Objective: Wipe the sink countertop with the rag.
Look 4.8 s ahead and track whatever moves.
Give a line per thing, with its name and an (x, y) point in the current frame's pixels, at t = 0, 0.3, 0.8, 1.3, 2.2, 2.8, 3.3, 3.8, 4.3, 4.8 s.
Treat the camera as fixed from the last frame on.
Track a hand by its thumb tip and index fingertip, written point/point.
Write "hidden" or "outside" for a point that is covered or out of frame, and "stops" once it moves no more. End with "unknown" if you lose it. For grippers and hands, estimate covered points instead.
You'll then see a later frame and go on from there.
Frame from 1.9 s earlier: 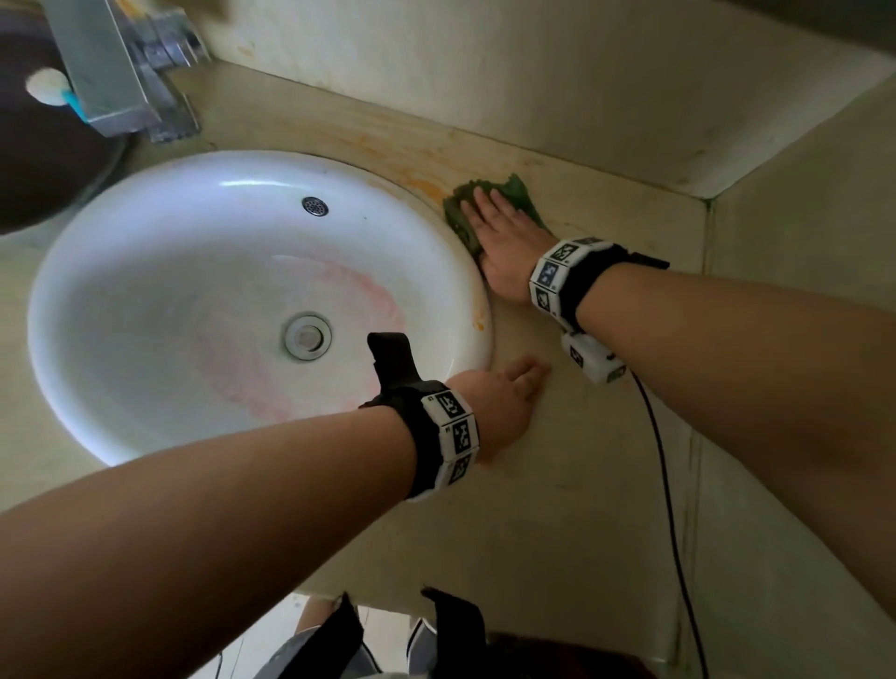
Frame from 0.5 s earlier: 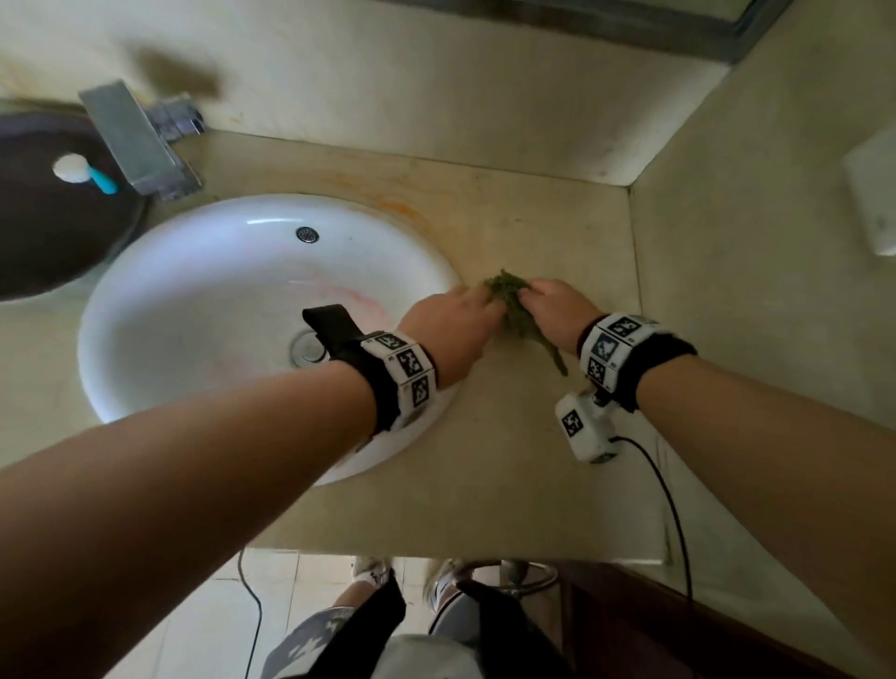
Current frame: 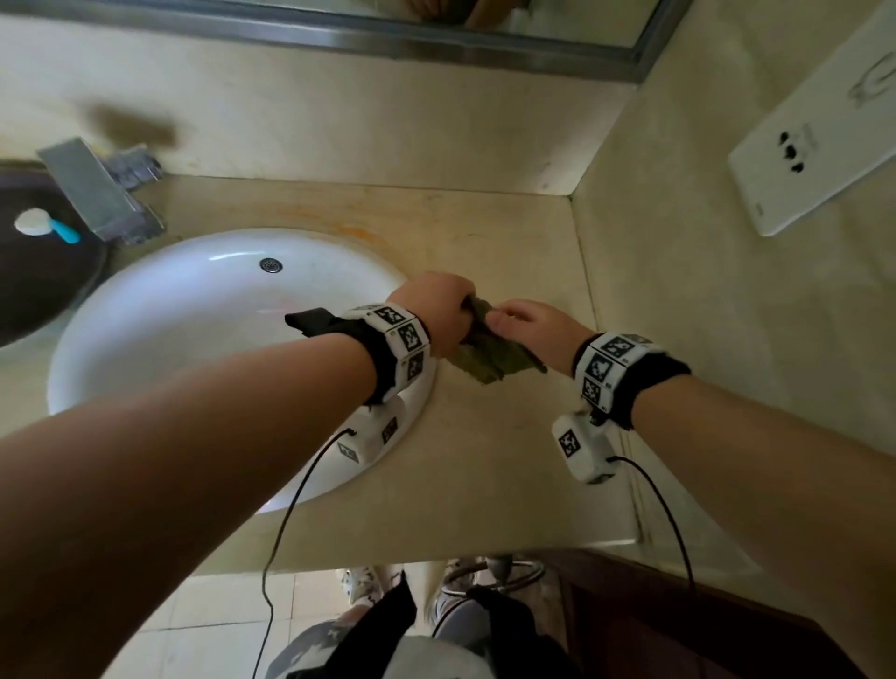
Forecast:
green rag: (489, 349) (485, 340) (486, 355) (480, 344) (518, 314) (507, 263) (443, 276) (483, 316) (400, 282) (456, 314)
left hand: (465, 303)/(462, 315) (461, 301)/(454, 317) (453, 351)/(476, 317) (451, 383)/(474, 336) (439, 435)/(473, 373) stops
right hand: (474, 318)/(484, 335) (511, 327)/(521, 346) (502, 356)/(504, 318) (485, 371)/(480, 332) (514, 334)/(517, 310) (507, 283)/(510, 259) (447, 295)/(432, 272) (483, 331)/(474, 314) (408, 298)/(400, 282) (458, 337)/(442, 318)

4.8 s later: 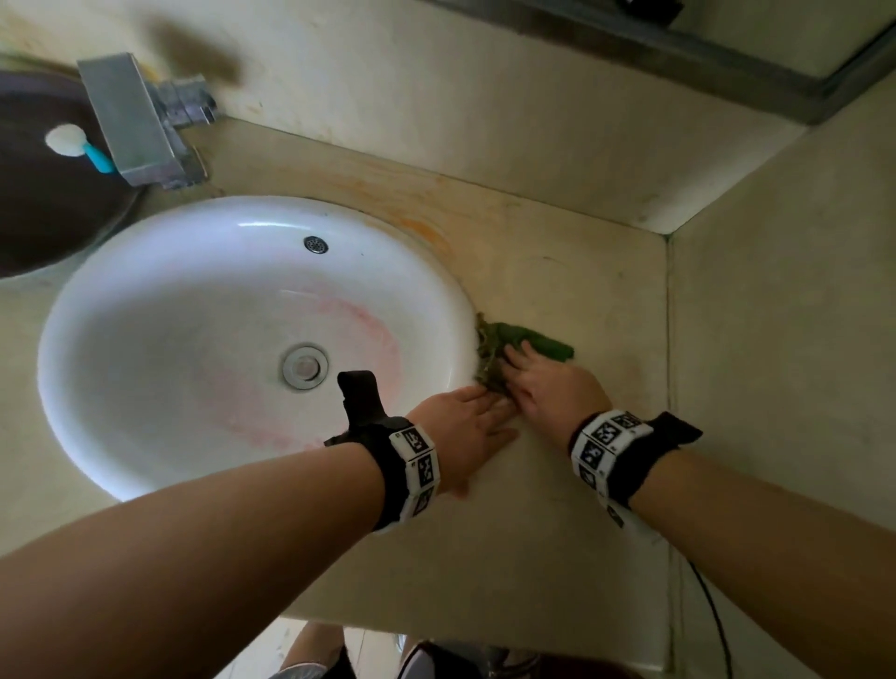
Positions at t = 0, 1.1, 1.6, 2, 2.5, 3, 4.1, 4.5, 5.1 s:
green rag: (512, 350) (515, 270) (613, 260) (549, 368) (535, 372) (537, 298) (471, 225) (431, 204) (373, 180)
left hand: (466, 484)/(519, 419) (474, 485)/(522, 419) (474, 486)/(522, 421) (471, 491)/(522, 420) (518, 453)/(552, 408) (521, 367)/(544, 334) (483, 272)/(487, 246) (445, 245)/(447, 226) (396, 205)/(378, 214)
right hand: (509, 378)/(494, 350) (518, 301)/(500, 269) (617, 286)/(609, 250) (541, 403)/(531, 358) (542, 444)/(551, 400) (544, 356)/(551, 337) (482, 301)/(530, 276) (476, 305)/(524, 260) (479, 305)/(525, 260)

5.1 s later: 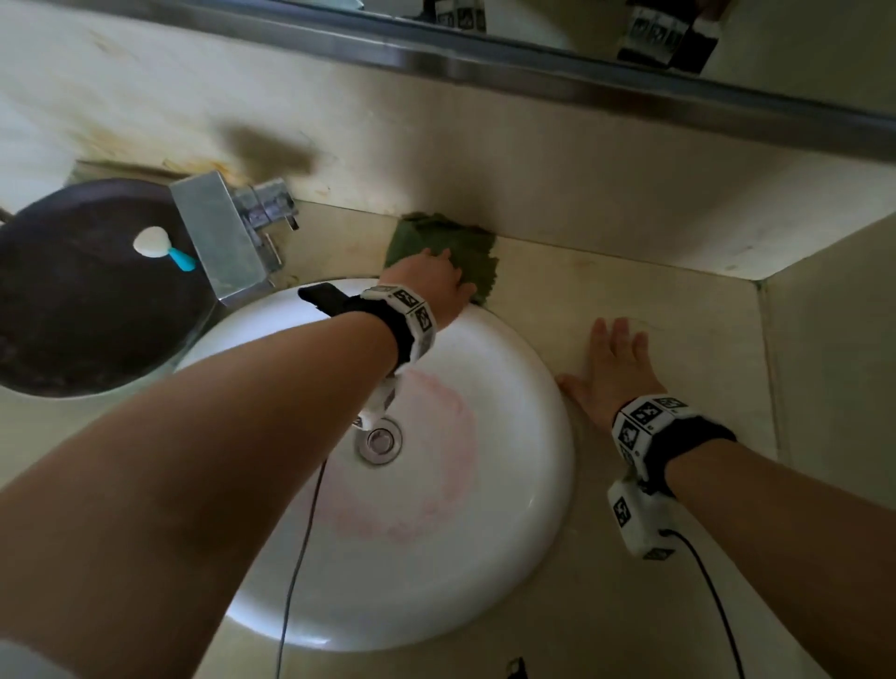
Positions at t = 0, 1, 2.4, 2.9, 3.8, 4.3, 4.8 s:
green rag: (444, 253) (413, 245) (404, 252) (413, 242) (507, 293) (504, 272) (524, 266)
left hand: (471, 280)/(447, 284) (440, 270)/(418, 229) (421, 270)/(411, 239) (433, 269)/(420, 220) (516, 320)/(521, 291) (511, 302)/(520, 257) (538, 302)/(538, 247)

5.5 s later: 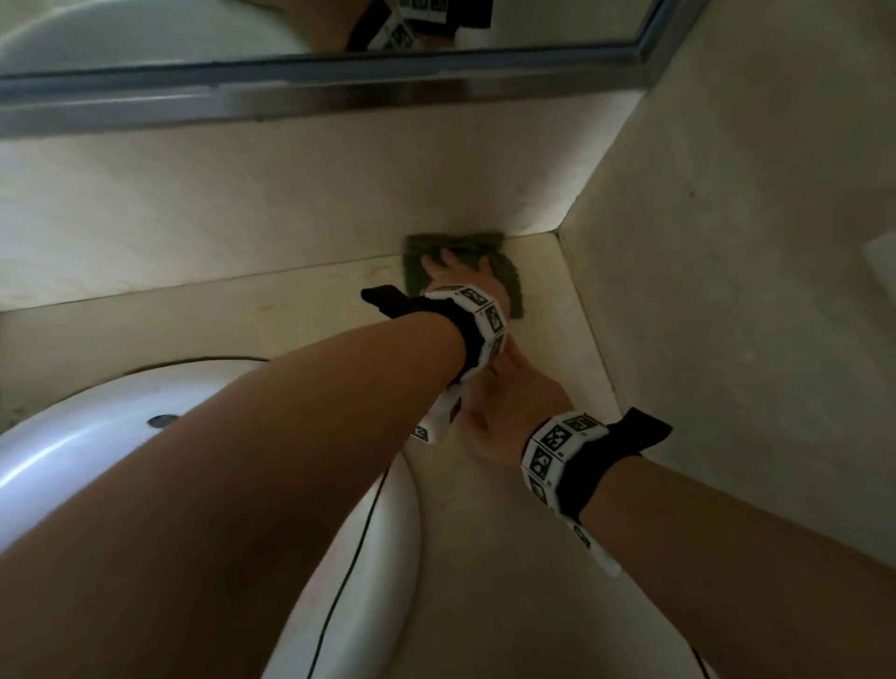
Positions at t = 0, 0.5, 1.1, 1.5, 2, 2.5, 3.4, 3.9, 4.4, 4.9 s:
green rag: (462, 269) (545, 271) (557, 314) (547, 274) (551, 313) (534, 300) (561, 345) (500, 446) (447, 285) (474, 399)
left hand: (494, 309)/(475, 255) (538, 302)/(562, 276) (560, 348)/(587, 327) (558, 308)/(571, 281) (562, 350)/(579, 328) (455, 403)/(450, 315) (467, 427)/(474, 346) (442, 462)/(460, 367) (402, 415)/(379, 346) (426, 423)/(415, 387)
right hand: (460, 401)/(468, 337) (462, 410)/(472, 339) (504, 465)/(509, 395) (509, 471)/(511, 398) (511, 469)/(512, 403) (537, 358)/(529, 300) (564, 412)/(558, 338) (486, 512)/(479, 447) (422, 324)/(427, 287) (450, 461)/(430, 423)

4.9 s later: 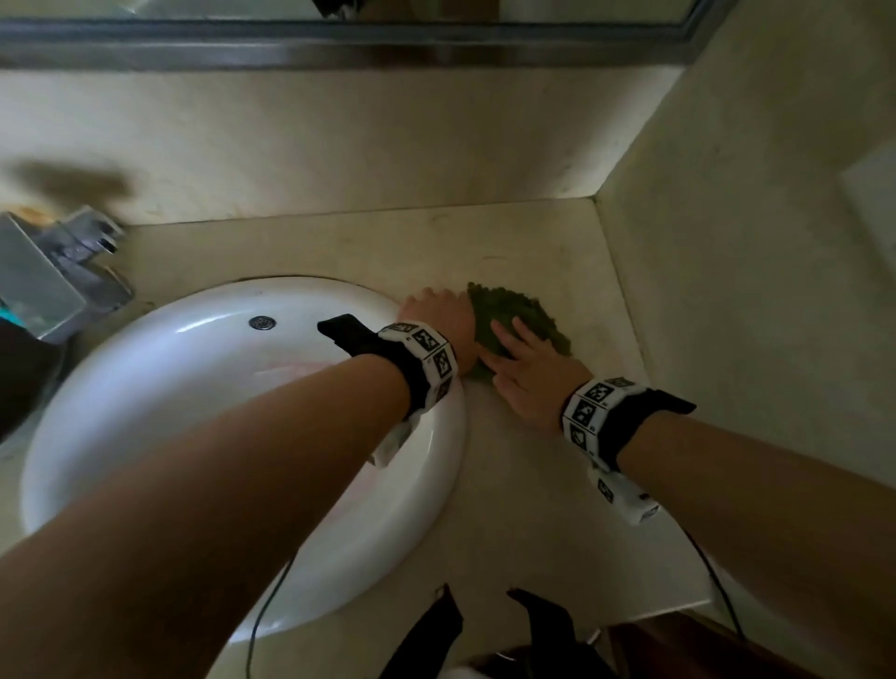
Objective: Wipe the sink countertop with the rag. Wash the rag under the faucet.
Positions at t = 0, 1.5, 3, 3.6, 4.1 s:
green rag: (514, 323) (607, 475) (196, 467) (144, 422) (99, 393)
left hand: (474, 338)/(464, 312) (558, 500)/(575, 446) (186, 467)/(204, 460) (142, 417)/(130, 433) (130, 381)/(126, 393)
right hand: (491, 372)/(474, 344) (577, 527)/(562, 473) (167, 499)/(191, 466) (149, 440)/(152, 426) (101, 427)/(123, 428)

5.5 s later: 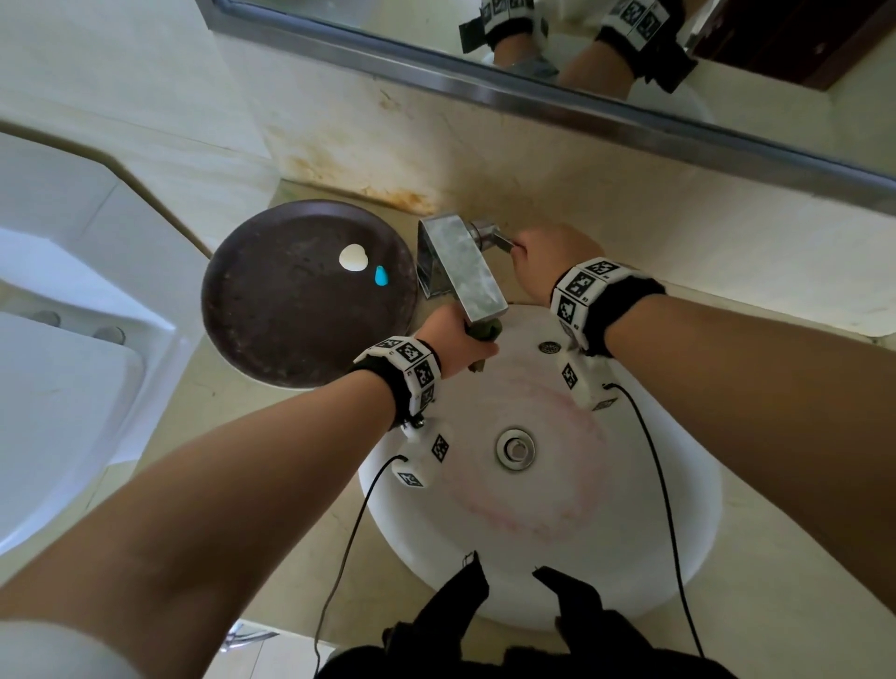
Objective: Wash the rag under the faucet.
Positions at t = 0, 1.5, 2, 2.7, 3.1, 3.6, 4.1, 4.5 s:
green rag: (483, 335) (482, 338) (485, 346) (483, 359) (491, 346) (475, 354) (475, 369) (476, 359)
left hand: (496, 345)/(486, 323) (473, 356)/(478, 344) (503, 363)/(496, 325) (473, 341)/(474, 341) (483, 329)/(481, 323) (469, 317)/(481, 303) (468, 311)/(474, 314) (464, 301)/(470, 295)
right hand: (516, 242)/(522, 259) (488, 302)/(488, 336) (498, 318)/(490, 345) (504, 325)/(505, 341) (504, 309)/(507, 343) (490, 334)/(485, 326) (476, 329)/(473, 332) (485, 321)/(476, 333)

